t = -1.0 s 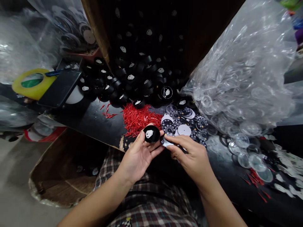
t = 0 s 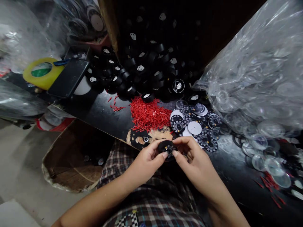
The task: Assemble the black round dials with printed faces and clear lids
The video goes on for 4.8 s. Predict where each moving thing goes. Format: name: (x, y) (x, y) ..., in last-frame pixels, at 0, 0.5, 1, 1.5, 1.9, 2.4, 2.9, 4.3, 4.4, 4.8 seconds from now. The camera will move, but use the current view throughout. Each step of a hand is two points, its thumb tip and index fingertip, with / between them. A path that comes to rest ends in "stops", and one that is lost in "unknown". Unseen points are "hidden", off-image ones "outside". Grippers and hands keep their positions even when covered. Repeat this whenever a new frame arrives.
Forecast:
black round dial case: (167, 150) (144, 136) (146, 132) (160, 132) (162, 135) (161, 134) (171, 133) (178, 136) (180, 137) (187, 145)
printed dial face: (168, 150) (145, 135) (147, 131) (161, 132) (164, 136) (164, 136) hidden (178, 134) (180, 136) hidden
small red needle: hidden hidden (160, 133) (162, 136) (165, 139) (165, 134) hidden (179, 135) (180, 136) hidden
clear round lid: hidden hidden hidden hidden hidden hidden hidden (178, 133) (181, 136) (190, 148)
left hand: (169, 153)/(173, 142) (146, 136)/(147, 130) (147, 132)/(151, 128) (161, 134)/(161, 124) (165, 140)/(165, 129) (167, 141)/(166, 126) (174, 140)/(171, 126) (180, 133)/(183, 128) (179, 134)/(184, 130) (191, 152)/(191, 129)
right hand: (174, 149)/(173, 144) (161, 129)/(163, 130) (161, 137)/(162, 137) (167, 138)/(165, 141) (168, 140)/(170, 147) (170, 140)/(167, 139) (180, 139)/(179, 142) (186, 134)/(180, 121) (188, 132)/(178, 124) (199, 126)/(190, 141)

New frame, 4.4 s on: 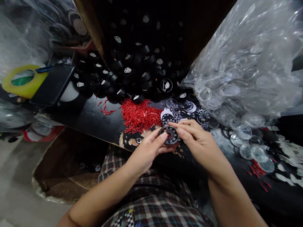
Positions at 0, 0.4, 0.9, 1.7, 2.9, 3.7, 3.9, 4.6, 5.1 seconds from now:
black round dial case: (169, 136) (176, 143) (139, 152) hidden hidden hidden hidden hidden hidden
clear round lid: (170, 134) (179, 146) hidden hidden hidden hidden hidden hidden hidden
black round dial case: hidden hidden hidden (123, 99) (148, 132) (155, 140) (147, 145) (137, 134) (138, 131)
printed dial face: hidden hidden hidden hidden (160, 135) (156, 140) (148, 145) (137, 133) (139, 130)
left hand: (168, 133)/(173, 129) (180, 149)/(180, 127) (135, 156)/(140, 142) (120, 107)/(122, 97) (140, 126)/(148, 120) (158, 143)/(160, 132) (148, 146)/(151, 137) (136, 133)/(141, 129) (140, 131)/(140, 121)
right hand: (177, 130)/(167, 124) (185, 124)/(179, 139) (152, 131)/(151, 142) (150, 135)/(146, 130) (165, 133)/(166, 130) (160, 140)/(162, 136) (158, 141)/(155, 140) (150, 133)/(152, 135) (159, 136)/(159, 140)

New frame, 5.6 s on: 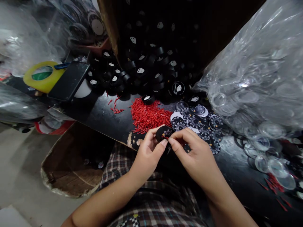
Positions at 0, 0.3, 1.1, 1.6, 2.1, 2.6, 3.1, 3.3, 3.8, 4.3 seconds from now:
black round dial case: (164, 134) (164, 137) (165, 137) (169, 134) (170, 133) (172, 133) (173, 134) (170, 132) (177, 135) (177, 144)
printed dial face: (165, 134) (166, 135) (167, 137) (171, 134) (171, 133) (172, 134) (174, 134) (171, 132) (177, 135) (178, 143)
small red needle: (167, 137) (168, 142) (167, 137) (171, 135) (171, 134) (172, 135) (174, 133) (170, 131) (176, 134) hidden
clear round lid: hidden hidden hidden hidden (207, 113) (183, 130) (183, 132) (205, 153) (245, 218) hidden
left hand: (166, 139)/(166, 131) (166, 143)/(166, 133) (167, 142)/(166, 127) (169, 136)/(167, 125) (167, 133)/(169, 124) (167, 131)/(174, 131) (170, 133)/(177, 131) (166, 129)/(170, 128) (179, 135)/(180, 132) (182, 142)/(178, 135)
right hand: (172, 139)/(171, 145) (172, 144)/(172, 148) (171, 141)/(169, 141) (203, 121)/(197, 123) (224, 114)/(216, 108) (194, 131)/(187, 121) (192, 134)/(186, 123) (211, 149)/(203, 140) (257, 225)/(248, 221) (247, 142)/(237, 136)

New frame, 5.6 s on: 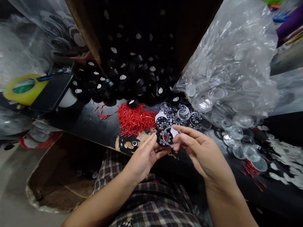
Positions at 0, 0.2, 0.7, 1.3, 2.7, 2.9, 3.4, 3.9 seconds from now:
black round dial case: (164, 137) (164, 138) (163, 137) (167, 141) (173, 151) stops
printed dial face: (164, 137) (164, 137) (163, 136) (167, 140) (174, 150) stops
clear round lid: (170, 136) (170, 136) (175, 142) hidden hidden hidden hidden hidden
clear round lid: hidden hidden hidden (259, 158) (259, 158) (259, 158) (259, 158) (255, 153)
left hand: (158, 134)/(167, 132) (157, 134)/(166, 134) (157, 134)/(164, 133) (169, 138)/(169, 136) (175, 148)/(175, 144) (175, 148)/(175, 144) (177, 146)/(178, 144) (176, 147)/(175, 143)
right hand: (180, 134)/(175, 127) (179, 135)/(174, 128) (185, 140)/(179, 132) (243, 204)/(231, 199) (235, 140)/(222, 128) (234, 142)/(220, 128) (239, 220)/(229, 211) (256, 155)/(260, 146)

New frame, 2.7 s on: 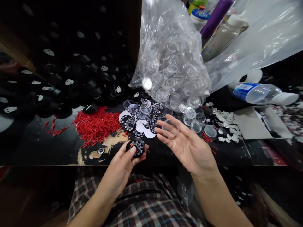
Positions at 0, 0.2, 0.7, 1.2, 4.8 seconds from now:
left hand: (136, 145)/(138, 140) (136, 145)/(139, 141) (138, 143)/(141, 140) (137, 144)/(139, 140) (68, 91)/(63, 90)
right hand: (178, 123)/(168, 116) (176, 125)/(165, 116) (204, 187)/(200, 182) (207, 128)/(208, 120) unknown

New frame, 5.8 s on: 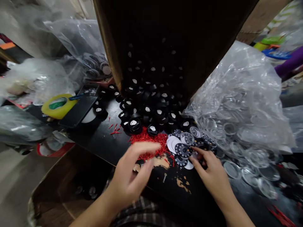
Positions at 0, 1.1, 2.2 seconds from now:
black round dial case: hidden (138, 152) (160, 166)
printed dial face: hidden (180, 149) (176, 163)
left hand: (144, 161)/(149, 148) (137, 151)/(139, 147) (152, 162)/(161, 157)
right hand: (190, 157)/(191, 148) (183, 155)/(182, 147) (172, 162)/(173, 164)

